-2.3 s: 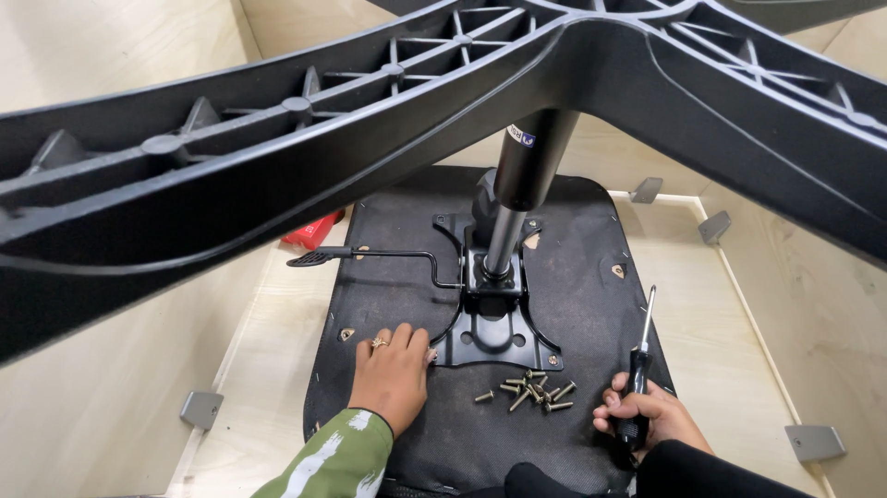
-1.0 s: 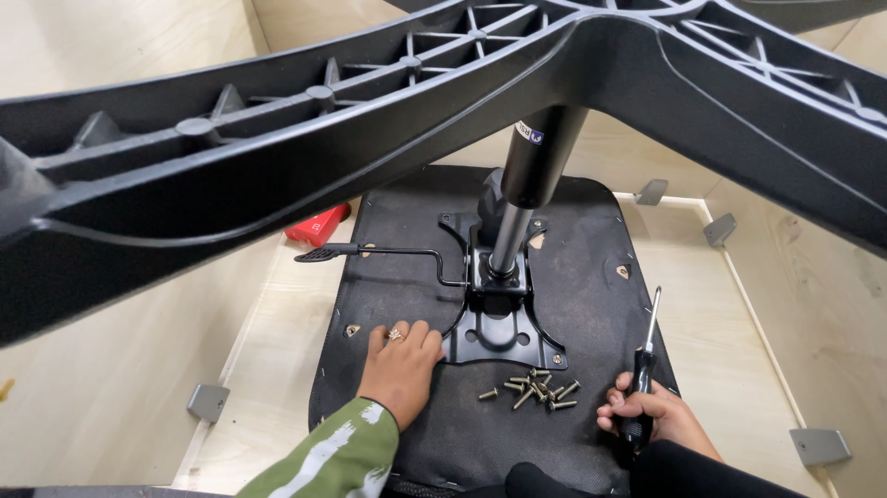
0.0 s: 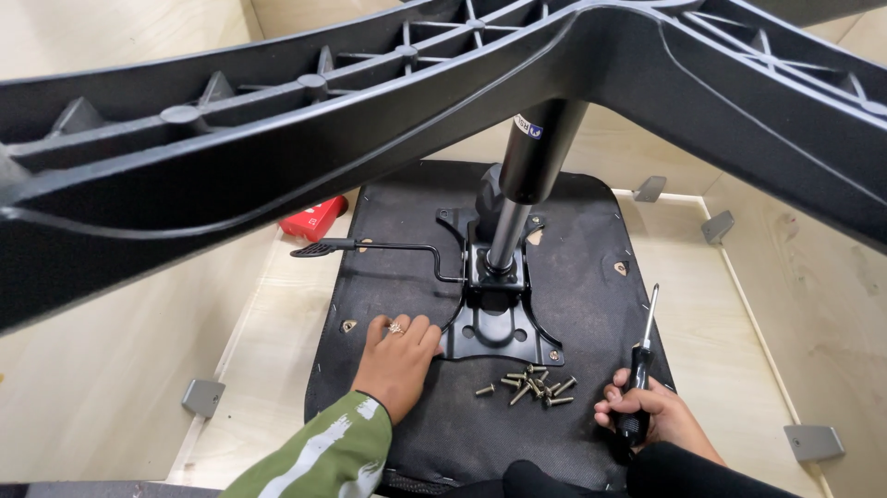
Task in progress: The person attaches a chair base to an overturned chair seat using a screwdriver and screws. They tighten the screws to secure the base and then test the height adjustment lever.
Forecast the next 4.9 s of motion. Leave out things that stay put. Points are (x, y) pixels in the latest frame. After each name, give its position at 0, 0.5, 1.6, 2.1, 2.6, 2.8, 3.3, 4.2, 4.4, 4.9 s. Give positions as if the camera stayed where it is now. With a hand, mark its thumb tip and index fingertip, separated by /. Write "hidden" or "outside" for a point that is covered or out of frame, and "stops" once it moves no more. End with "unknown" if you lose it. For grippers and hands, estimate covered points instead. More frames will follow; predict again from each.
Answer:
black-handled screwdriver: (640, 361) (639, 361) (636, 357) (634, 357) (637, 360) (633, 360) (631, 358) (569, 336) (577, 343) (577, 343)
left hand: (435, 347)/(429, 345) (435, 339)/(417, 345) (434, 343)/(425, 346) (432, 348)/(426, 348) (435, 346)/(427, 347) (435, 343)/(426, 346) (435, 337)/(425, 343) (436, 348)/(431, 349) (435, 352)/(432, 351) (441, 369)/(410, 335)
right hand: (619, 400)/(620, 379) (619, 403)/(618, 380) (615, 397)/(613, 376) (615, 399)/(612, 378) (615, 402)/(613, 381) (615, 405)/(611, 381) (607, 405)/(605, 381) (556, 362)/(580, 309) (464, 370)/(456, 345) (440, 366)/(427, 350)

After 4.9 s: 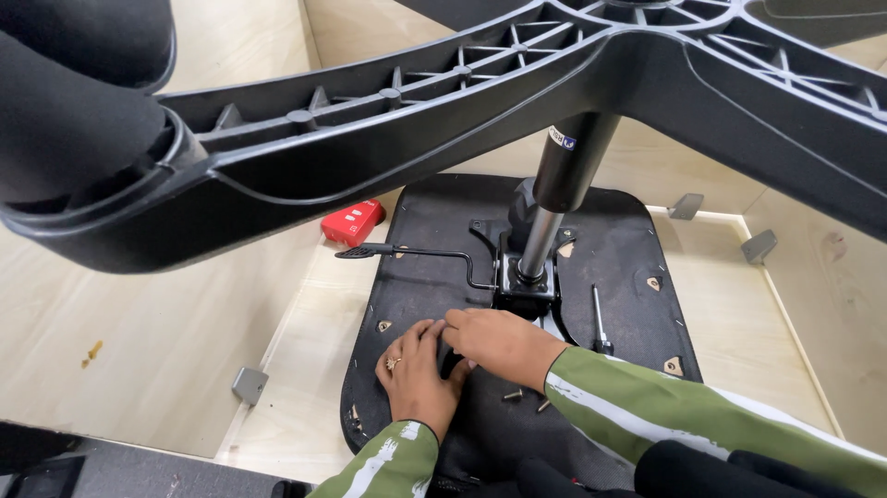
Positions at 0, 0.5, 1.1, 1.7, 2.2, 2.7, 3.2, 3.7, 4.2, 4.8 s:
left hand: (470, 362)/(442, 329) (464, 368)/(445, 327) (461, 371)/(448, 325) (459, 363)/(445, 322) (456, 364)/(455, 326) (452, 351)/(453, 330) (450, 347)/(450, 328) (464, 357)/(453, 337) stops
right hand: (470, 359)/(458, 343) (465, 360)/(456, 349) (461, 356)/(461, 346) (457, 352)/(461, 349) (463, 360)/(464, 350) (465, 342)/(481, 345) (462, 344)/(466, 347) (459, 343)/(479, 338) (464, 347)/(459, 323) (469, 353)/(458, 338)

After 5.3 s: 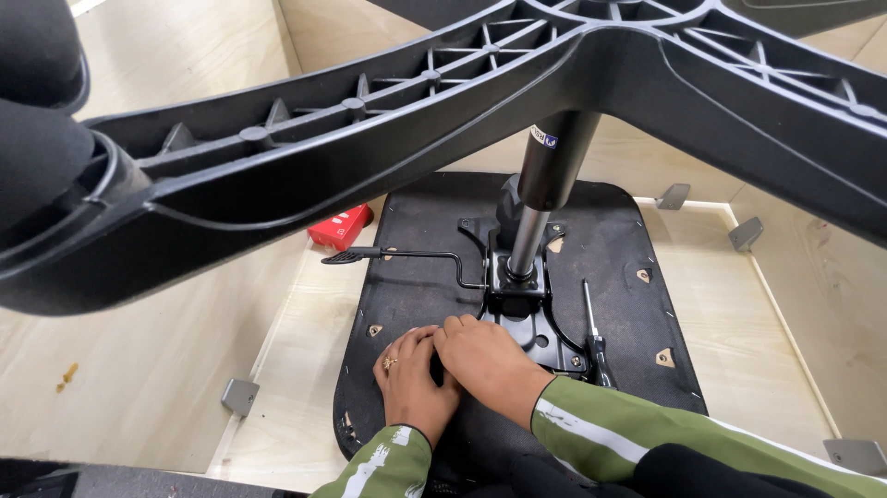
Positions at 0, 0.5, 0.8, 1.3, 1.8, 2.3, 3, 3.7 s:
right hand: (459, 359)/(450, 341) (445, 350)/(466, 356) (441, 347)/(457, 338) (460, 348)/(448, 341) (457, 341)/(460, 334) (443, 349)/(464, 354) (457, 352)/(461, 338) (458, 353)/(447, 334)

